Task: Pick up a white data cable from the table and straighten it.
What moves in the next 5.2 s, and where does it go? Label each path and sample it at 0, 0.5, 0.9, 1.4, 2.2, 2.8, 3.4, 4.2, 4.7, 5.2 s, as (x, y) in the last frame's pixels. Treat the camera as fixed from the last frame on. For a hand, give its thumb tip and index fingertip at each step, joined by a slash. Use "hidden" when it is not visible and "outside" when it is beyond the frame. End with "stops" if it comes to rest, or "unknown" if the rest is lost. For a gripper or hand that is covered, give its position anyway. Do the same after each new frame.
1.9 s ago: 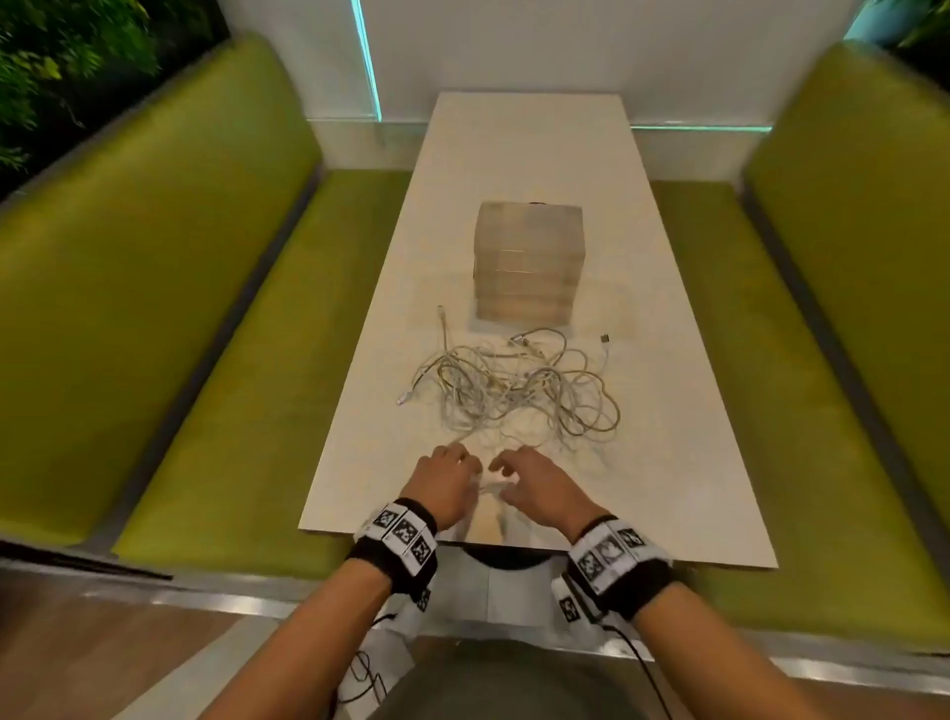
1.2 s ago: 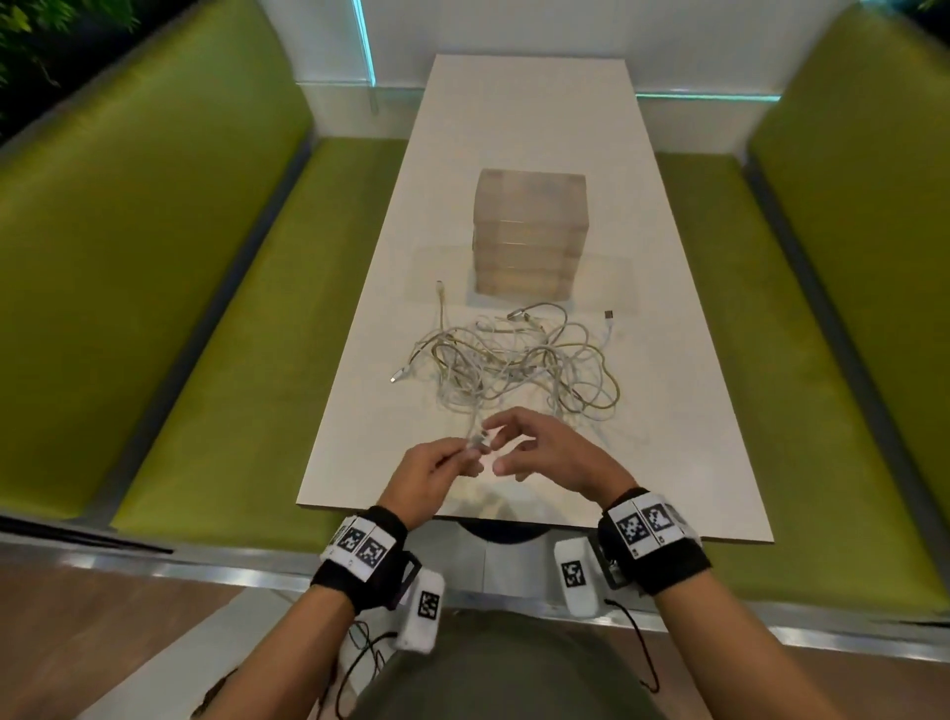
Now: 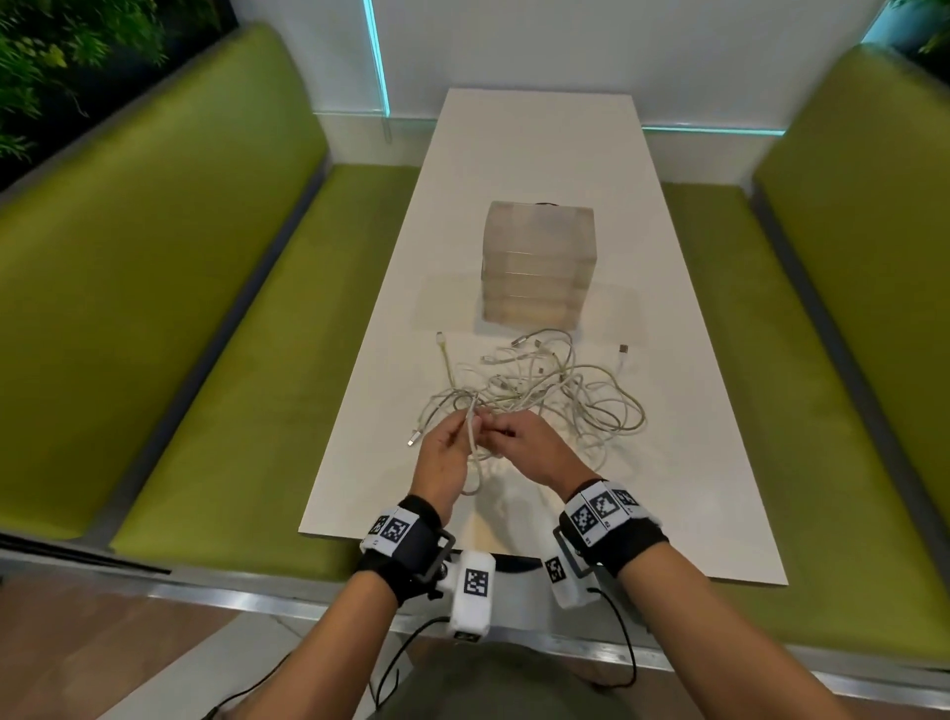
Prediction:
thick white data cable: (472, 438) (401, 446) (453, 438) (413, 419) (451, 408) (479, 407) (497, 430) (444, 413) (476, 497) (485, 529)
left hand: (475, 417)/(491, 416) (377, 375)/(392, 396) (480, 428)/(476, 435) (441, 392)/(441, 428) (464, 381)/(473, 391) (497, 382)/(496, 405) (514, 414)/(500, 433) (450, 385)/(449, 415) (497, 503)/(487, 520) (477, 461)/(485, 485)
right hand: (473, 430)/(468, 443) (494, 432)/(491, 439) (476, 427)/(473, 443) (490, 420)/(491, 427) (510, 419)/(506, 428) (499, 427)/(501, 435) (511, 419)/(503, 422) (510, 397)/(502, 398) (497, 481)/(511, 491) (502, 500)/(508, 508)

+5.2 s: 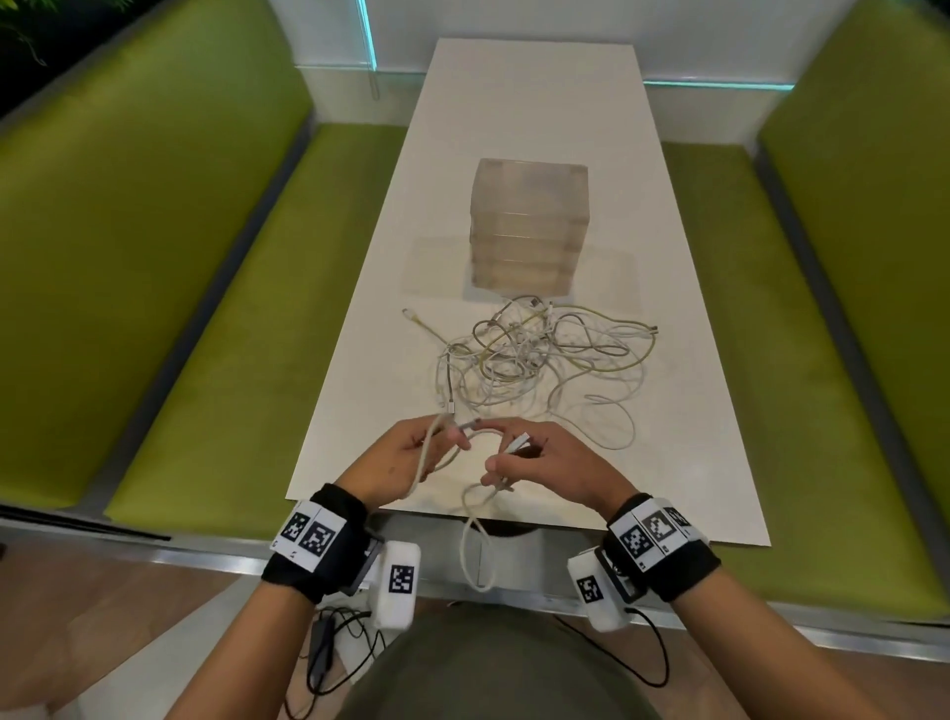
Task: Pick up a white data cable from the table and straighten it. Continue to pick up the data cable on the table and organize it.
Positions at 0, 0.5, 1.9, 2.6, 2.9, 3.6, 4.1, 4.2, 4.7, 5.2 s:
thick white data cable: (469, 494) (454, 495) (408, 459) (426, 441) (444, 429) (438, 431) (387, 419) (398, 435) (409, 432) (423, 428)
grey data cable: (497, 341) (497, 341) (497, 341) (536, 342) (546, 338) (523, 349) (450, 388) (457, 384) (470, 348) (471, 361)
left hand: (461, 427)/(469, 451) (468, 448)/(478, 445) (399, 368)/(432, 367) (436, 376)/(445, 363) (461, 368)/(470, 360) (449, 342)/(465, 342) (383, 321)/(405, 336) (412, 349)/(429, 364) (440, 346)/(455, 369) (389, 311)/(411, 335)
right hand: (487, 465)/(492, 473) (478, 467)/(479, 471) (466, 430)/(442, 412) (464, 362)/(456, 368) (453, 351)/(465, 357) (453, 375)/(450, 383) (479, 374)/(474, 375) (482, 366)/(474, 368) (476, 363)/(480, 377) (477, 366)/(482, 374)

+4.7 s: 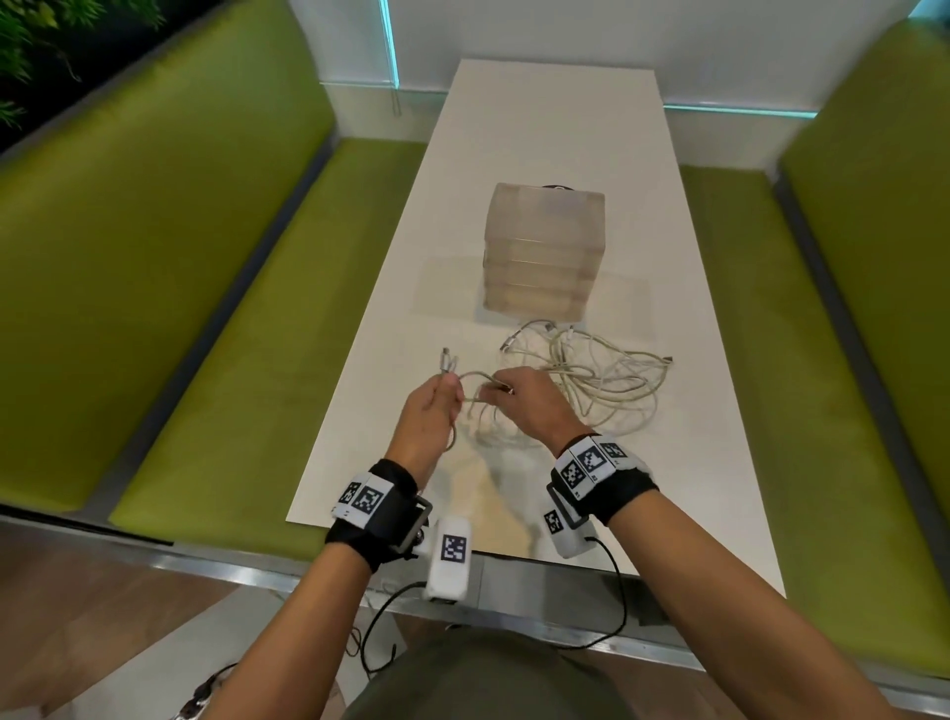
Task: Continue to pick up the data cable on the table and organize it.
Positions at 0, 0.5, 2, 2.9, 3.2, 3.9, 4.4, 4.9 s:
thick white data cable: (413, 463) (426, 461) (445, 490) (417, 489) (408, 488) (412, 491) (415, 492) (401, 502)
grey data cable: (478, 380) (478, 394) (486, 418) (503, 423) (466, 390) (499, 430) (463, 419) (451, 433)
left hand: (448, 375)/(462, 400) (397, 339)/(418, 366) (482, 407)/(483, 420) (505, 416)/(495, 421) (445, 392)/(443, 404) (512, 409)/(495, 423) (451, 402)/(451, 417) (443, 415)/(451, 428)
right hand: (484, 391)/(487, 405) (485, 394)/(489, 402) (487, 398)/(484, 402) (511, 403)/(494, 401) (527, 402)/(518, 401) (503, 392)/(492, 393) (499, 400)/(483, 381) (500, 397)/(493, 360)

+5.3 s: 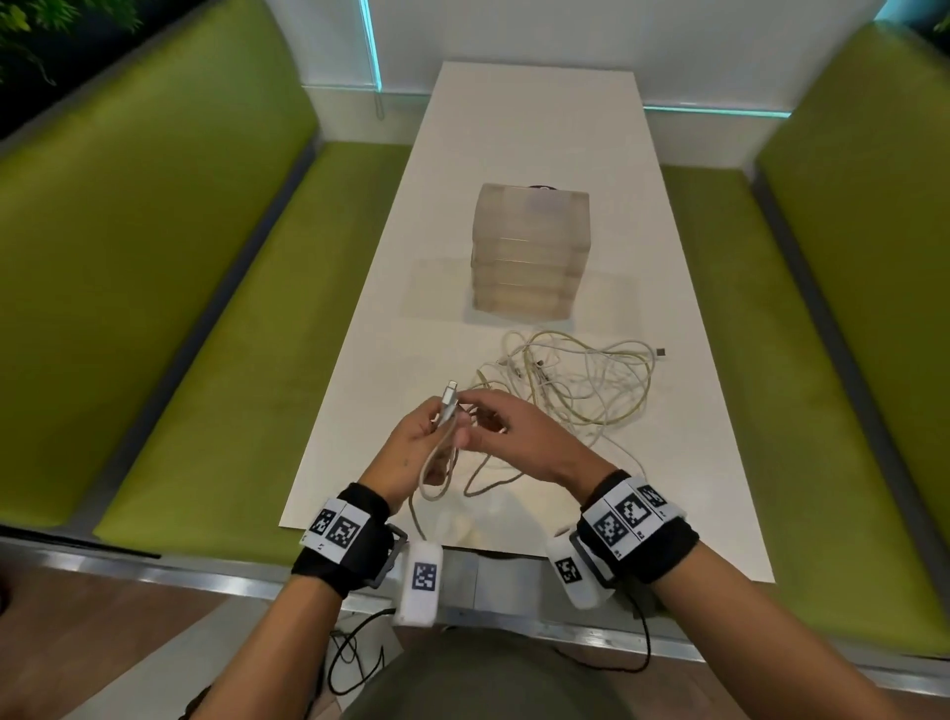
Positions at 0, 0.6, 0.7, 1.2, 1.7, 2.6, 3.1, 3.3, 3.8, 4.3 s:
thick white data cable: (414, 512) (422, 508) (419, 505) (439, 521) (451, 525) (441, 525) (457, 475) (462, 484) (467, 480) (452, 481)
grey data cable: (460, 468) (496, 470) (493, 481) (487, 522) (486, 534) (494, 530) (465, 494) (466, 495) (470, 491) (463, 497)
left hand: (463, 418)/(460, 426) (420, 391)/(424, 404) (412, 386)/(423, 398) (436, 396)/(454, 408) (460, 406)/(474, 421) (431, 384)/(453, 407) (430, 373)/(467, 399) (426, 367)/(455, 406) (469, 413)/(490, 425) (415, 375)/(433, 391)
right hand: (448, 434)/(445, 401) (496, 445)/(492, 451) (497, 477)/(491, 481) (481, 568)/(471, 543) (473, 488)/(461, 474) (499, 545)/(507, 498) (457, 497)/(453, 518) (463, 504)/(450, 515) (466, 492)/(456, 509) (473, 524)/(470, 550)

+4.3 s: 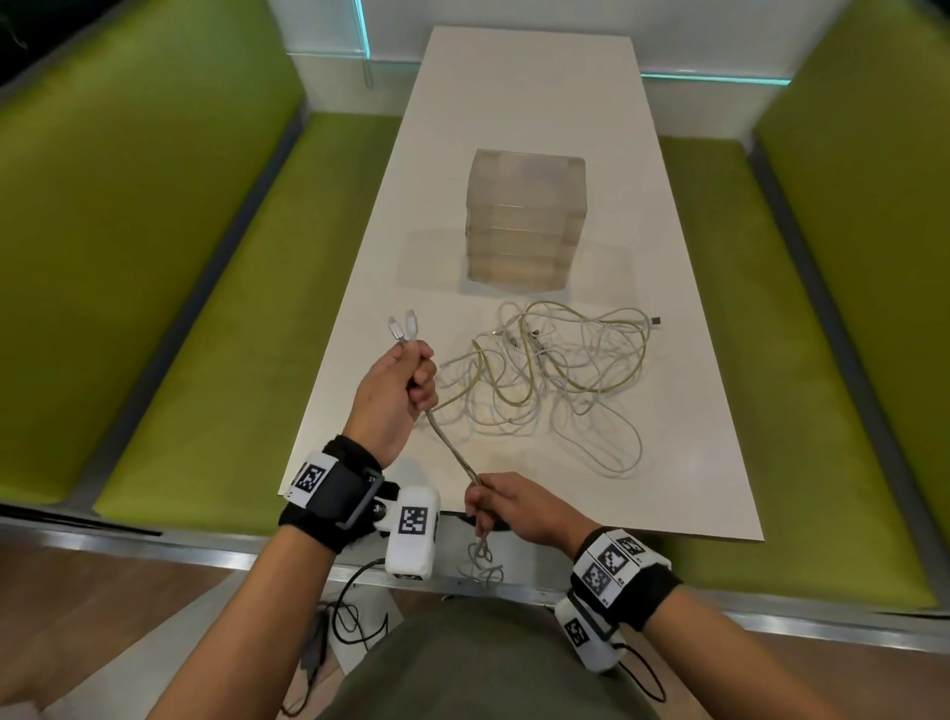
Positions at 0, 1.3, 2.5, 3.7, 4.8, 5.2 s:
thick white data cable: (450, 445) (433, 449) (432, 464) (442, 471) (436, 462) (389, 456)
grey data cable: (460, 460) (443, 464) hidden hidden (448, 464) (404, 459)
yellow data cable: (542, 361) (535, 358) (531, 347) (533, 357) (482, 352) (403, 393)
left hand: (410, 340)/(429, 355) (429, 356)/(434, 364) (455, 356)/(459, 372) (467, 363)/(470, 384) (438, 350)/(450, 363) (379, 340)/(390, 356)
right hand: (471, 488)/(468, 512) (436, 364)/(444, 375) (453, 327)/(458, 362) (479, 360)/(473, 367) (467, 375)/(467, 388) (515, 353)/(505, 363)

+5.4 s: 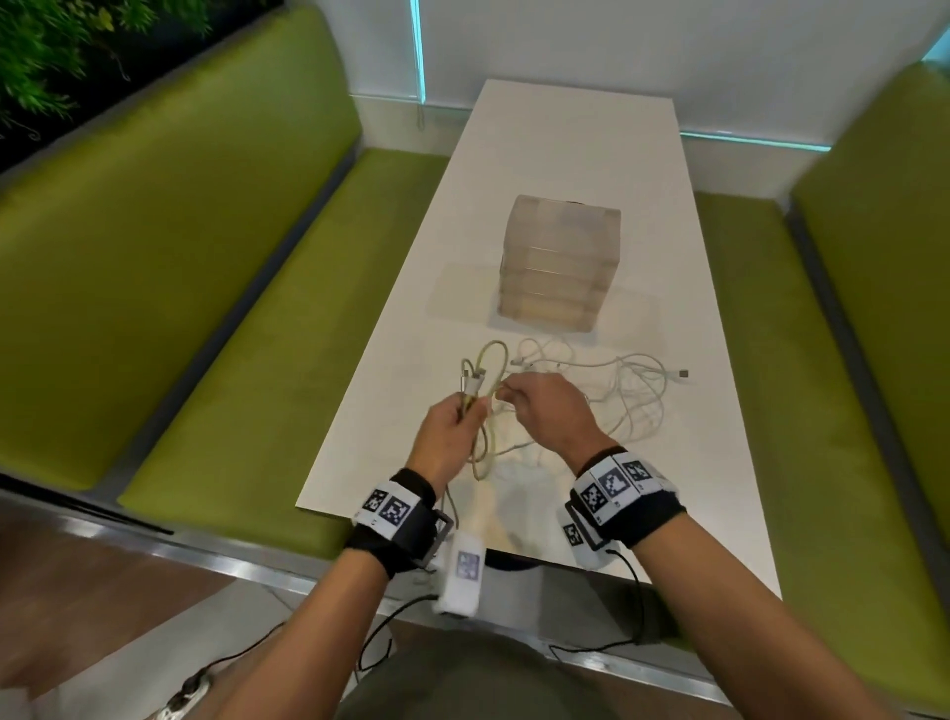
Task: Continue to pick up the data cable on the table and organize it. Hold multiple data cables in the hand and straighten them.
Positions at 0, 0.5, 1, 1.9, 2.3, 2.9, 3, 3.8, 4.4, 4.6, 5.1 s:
thick white data cable: (451, 505) (449, 497) (438, 500) (435, 522) (445, 533) (441, 508) (443, 509) (452, 512) (445, 501) stops
grey data cable: (431, 488) (458, 499) (452, 500) hidden hidden (452, 514) (454, 515) (464, 516) (456, 511) stops
yellow data cable: (484, 401) (463, 398) (433, 390) (471, 456) (479, 477) (502, 538) (506, 550) (470, 527) (463, 522) (464, 520) (458, 509)
tangle of thin white cables: (597, 389) (597, 389) (597, 389) (597, 389) (597, 389) (597, 389) (597, 389) (597, 389) (575, 406) stops
left hand: (484, 397)/(483, 419) (469, 380)/(475, 403) (438, 376)/(446, 400) (507, 455)/(493, 476) (516, 490)/(503, 492) (458, 404)/(471, 417) (461, 404)/(475, 417) (463, 402)/(481, 416) (446, 392)/(457, 413) (451, 391)/(462, 413) (479, 405)/(491, 418)
right hand: (505, 389)/(500, 399) (487, 403)/(487, 415) (530, 391)/(528, 394) (516, 421)/(504, 385) (532, 458)/(533, 462) (544, 559)/(529, 550) (556, 576)/(498, 551) (521, 500)/(510, 482) (517, 449)/(507, 448) (520, 420)/(515, 437) (536, 408)/(521, 399)

